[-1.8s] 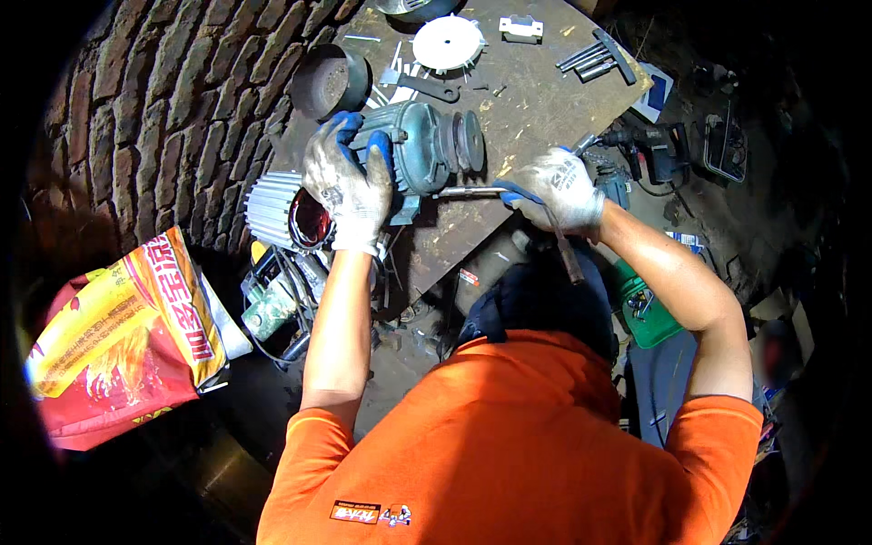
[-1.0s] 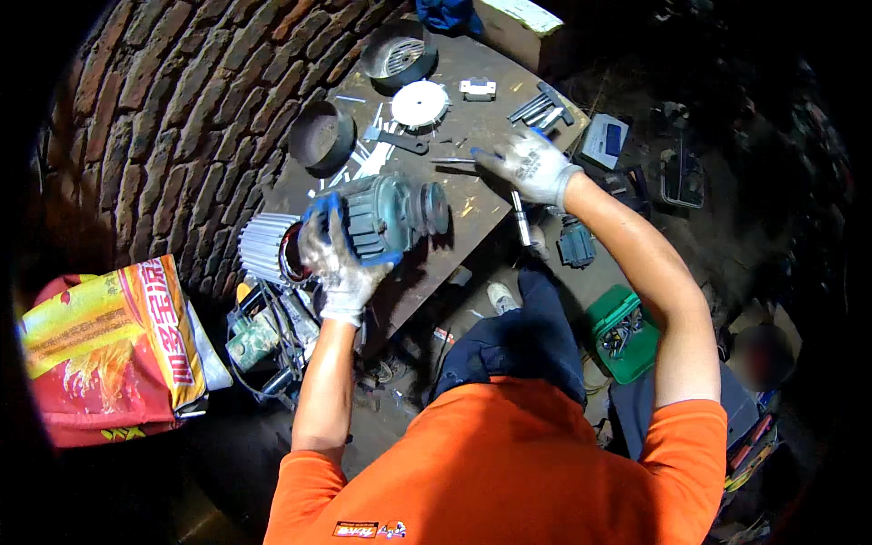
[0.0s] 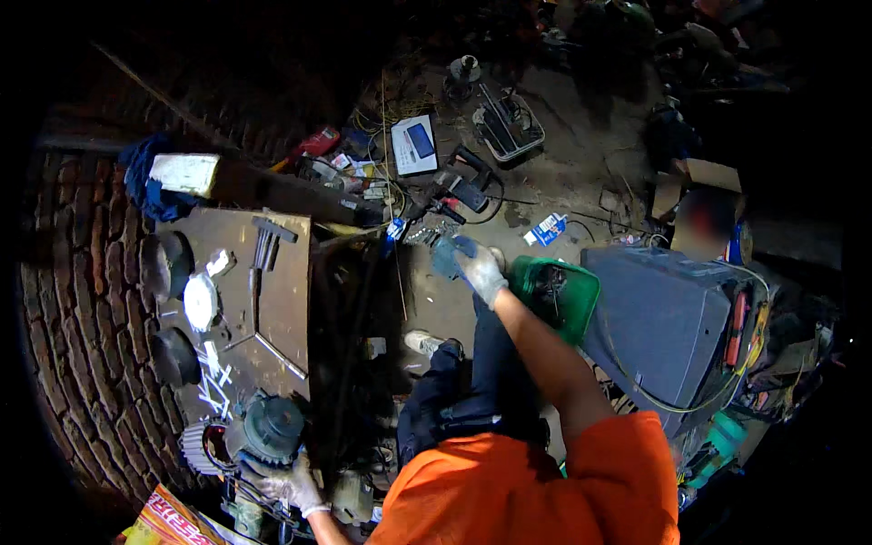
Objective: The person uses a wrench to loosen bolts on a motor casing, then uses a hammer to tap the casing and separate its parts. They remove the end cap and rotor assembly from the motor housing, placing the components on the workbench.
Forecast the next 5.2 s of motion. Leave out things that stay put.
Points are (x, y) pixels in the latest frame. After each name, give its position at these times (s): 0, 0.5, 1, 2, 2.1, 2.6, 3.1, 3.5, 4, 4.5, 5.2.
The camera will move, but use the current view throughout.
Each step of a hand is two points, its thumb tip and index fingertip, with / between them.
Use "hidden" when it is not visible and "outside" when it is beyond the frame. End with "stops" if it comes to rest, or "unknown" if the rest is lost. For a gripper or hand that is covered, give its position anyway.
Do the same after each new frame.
wooden-handled hammer: hidden hidden (528, 151) (411, 389) (376, 428) (336, 457) (311, 451) (317, 417) (298, 389) (287, 377) (213, 249)
left hand: (297, 448)/(245, 458) (304, 466)/(291, 483) (301, 467)/(267, 480) (293, 449)/(229, 430) (290, 444)/(228, 423) (288, 437)/(227, 417) (292, 436)/(231, 419) (296, 445)/(236, 428) (302, 458)/(241, 437) (304, 458)/(246, 438) (307, 446)/(255, 425)
right hand: (450, 249)/(446, 237) (470, 146)/(482, 138) (525, 161)/(513, 148) (429, 399)/(417, 388) (393, 437)/(382, 427) (345, 452)/(339, 444) (329, 452)/(322, 407) (336, 436)/(326, 390) (333, 405)/(312, 375) (330, 397)/(307, 368) (238, 238)/(243, 218)

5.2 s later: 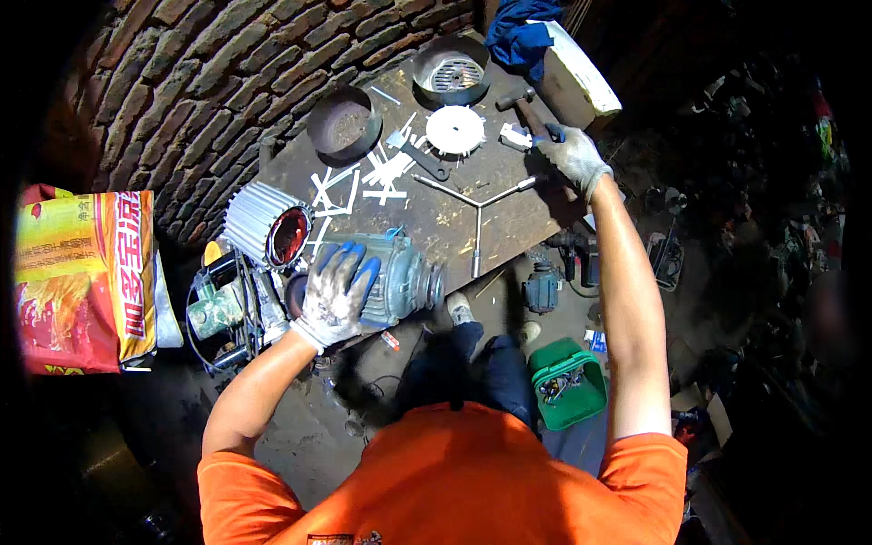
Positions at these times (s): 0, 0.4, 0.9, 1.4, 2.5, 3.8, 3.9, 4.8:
Y-shaped socket wrench: (480, 206) (478, 204) (521, 269) (493, 298) (458, 347) (493, 313) (492, 314) (489, 296)
wooden-handled hammer: (540, 129) (549, 150) stops
left hand: (380, 321)/(373, 263) (379, 326)/(373, 259) (368, 261)/(362, 239) (367, 270)/(363, 253) (360, 269)/(345, 256) (367, 268)/(369, 248) (370, 266)/(371, 246) (380, 265)/(378, 246)
right hand: (539, 141)/(544, 132) (493, 212)/(478, 194) (500, 283)/(493, 255) (475, 303)/(470, 300) (446, 340)/(445, 334) (484, 322)/(479, 311) (475, 319)/(469, 303) (484, 311)/(459, 283)

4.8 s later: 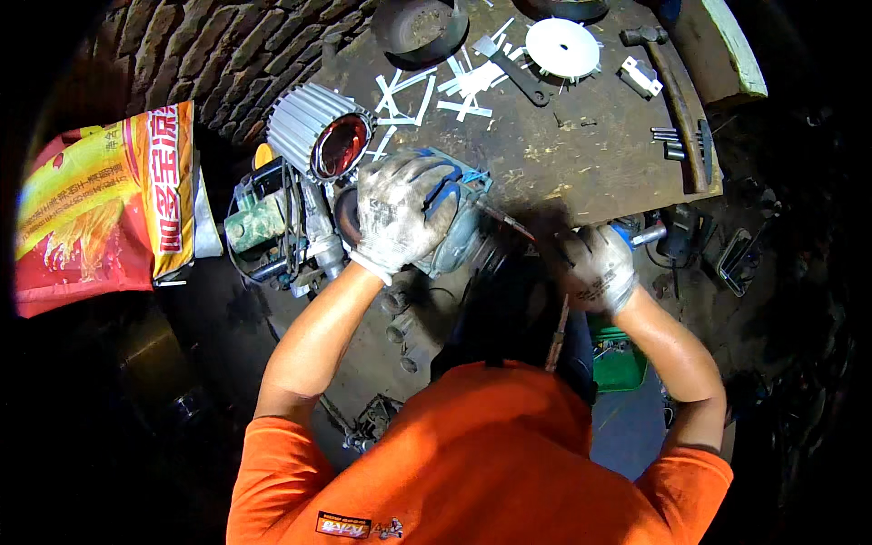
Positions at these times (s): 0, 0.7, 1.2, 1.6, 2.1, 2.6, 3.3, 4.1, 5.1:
Y-shaped socket wrench: (570, 262) (568, 260) (543, 329) (508, 325) (524, 317) (532, 309) (510, 322) (526, 320) (674, 209)
left hand: (448, 195)/(450, 172) (447, 191)/(449, 168) (455, 174)/(453, 153) (466, 172)/(457, 148) (472, 175)/(460, 152) (472, 174)/(460, 151) (471, 170)/(461, 146) (475, 175)/(466, 151) (447, 192)/(440, 160)
right hand: (558, 272)/(538, 232) (544, 262)/(542, 241) (532, 330)/(529, 308) (496, 318)/(497, 295) (509, 313)/(508, 289) (519, 301)/(514, 300) (499, 317)/(502, 295) (510, 320)/(510, 289) (660, 196)/(683, 152)

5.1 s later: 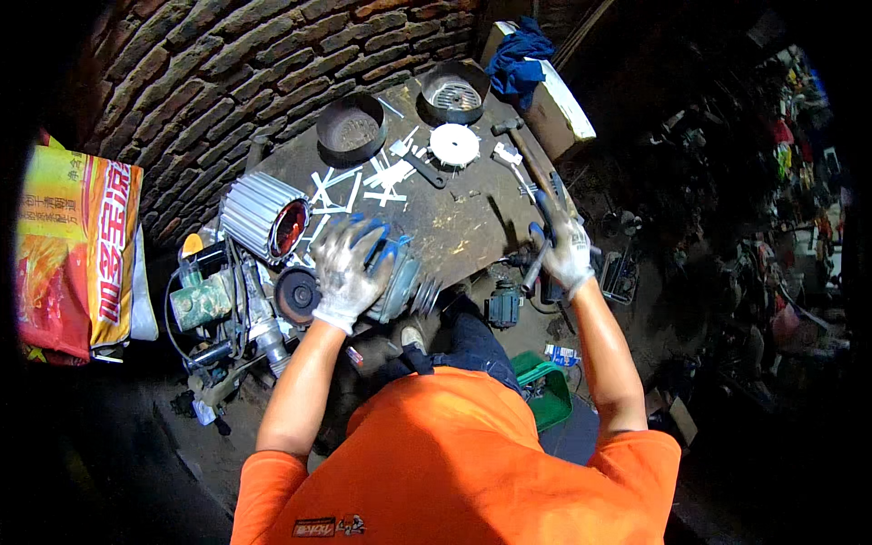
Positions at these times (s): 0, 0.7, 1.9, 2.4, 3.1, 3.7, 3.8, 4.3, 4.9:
green electric motor with pulley: (381, 277) (376, 282) (394, 251) (393, 242) stops
Y-shaped socket wrench: (548, 234) (528, 153) (541, 152) stops
round dark motor end cap: (298, 293) (298, 293) (298, 293) (298, 293) (304, 297) (476, 318) (499, 323) (551, 359) (599, 338)
left hand: (387, 254)/(382, 228) (395, 316)/(355, 288) (404, 252)/(420, 208) (261, 327)/(263, 322) (295, 318)/(296, 325) (433, 334)/(425, 327) (463, 343)/(452, 341) (544, 364)/(560, 338) (475, 364)/(469, 350)
right hand: (535, 231)/(545, 197) (522, 161)/(516, 136) (392, 318)/(379, 304) (474, 257)/(463, 265) (481, 245)/(475, 237) (507, 376)/(499, 274) (518, 365)/(515, 281) (583, 360)/(546, 326) (627, 335)/(597, 317)

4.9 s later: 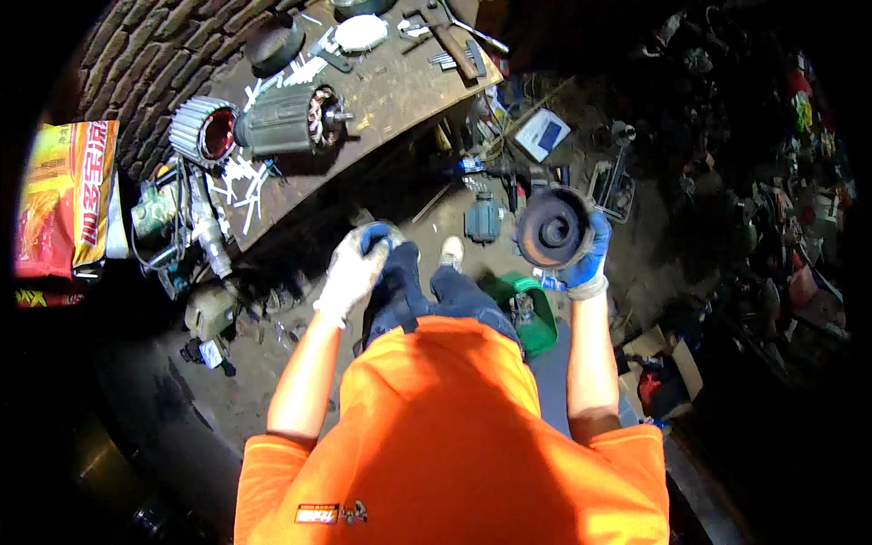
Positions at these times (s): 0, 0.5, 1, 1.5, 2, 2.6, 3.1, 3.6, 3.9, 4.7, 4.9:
round dark motor end cap: (555, 229) (503, 259) (496, 252) (468, 194) (394, 141) (392, 146) (379, 145) (369, 145) (361, 145) (354, 144) (353, 143)
left hand: (385, 246)/(383, 232) (472, 268)/(503, 216) (456, 266)/(486, 217) (334, 251)/(323, 218) (248, 153)/(246, 130) (291, 100)/(288, 83) (286, 99)/(285, 86) stops
right hand: (581, 218)/(550, 201) (563, 233)/(487, 207) (547, 223)/(489, 205) (488, 168)/(471, 159) (399, 109)/(390, 111) (388, 111)/(383, 108) (357, 117)/(389, 106) (350, 124)/(383, 109) (347, 122)/(373, 111) (338, 128)/(373, 111) (338, 144)/(361, 122)

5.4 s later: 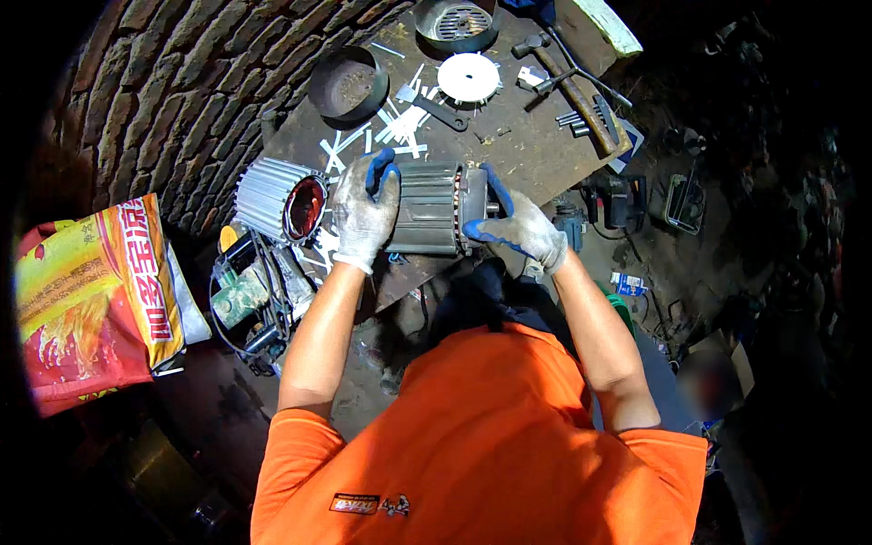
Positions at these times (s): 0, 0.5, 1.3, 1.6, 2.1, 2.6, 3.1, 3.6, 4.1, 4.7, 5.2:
green electric motor with pulley: (414, 208) (424, 210) (440, 210) (439, 210) (379, 215) (375, 220) (389, 221) (432, 211) (419, 210) stops
round dark motor end cap: (474, 208) (492, 208) (544, 256) (518, 268) (519, 264) (510, 266) (506, 269) (526, 269) (513, 217) (493, 215) (489, 211)
left hand: (389, 170)/(385, 155) (395, 175)/(391, 159) (423, 283)/(415, 164) (417, 274)/(414, 170) (361, 286)/(342, 173) (356, 285)/(342, 184) (368, 285)/(360, 183) (422, 266)/(424, 171) (441, 270)/(429, 179) (456, 266)/(451, 183) (459, 245)/(449, 176)
right hand: (474, 229)/(485, 173) (493, 234)/(499, 173) (573, 292)/(528, 233) (546, 305)/(506, 245) (549, 290)/(504, 239) (540, 296)/(499, 250) (530, 300)/(501, 256) (536, 295)/(524, 238) (520, 252)/(521, 182) (496, 246)/(505, 172) (483, 240)/(497, 174)

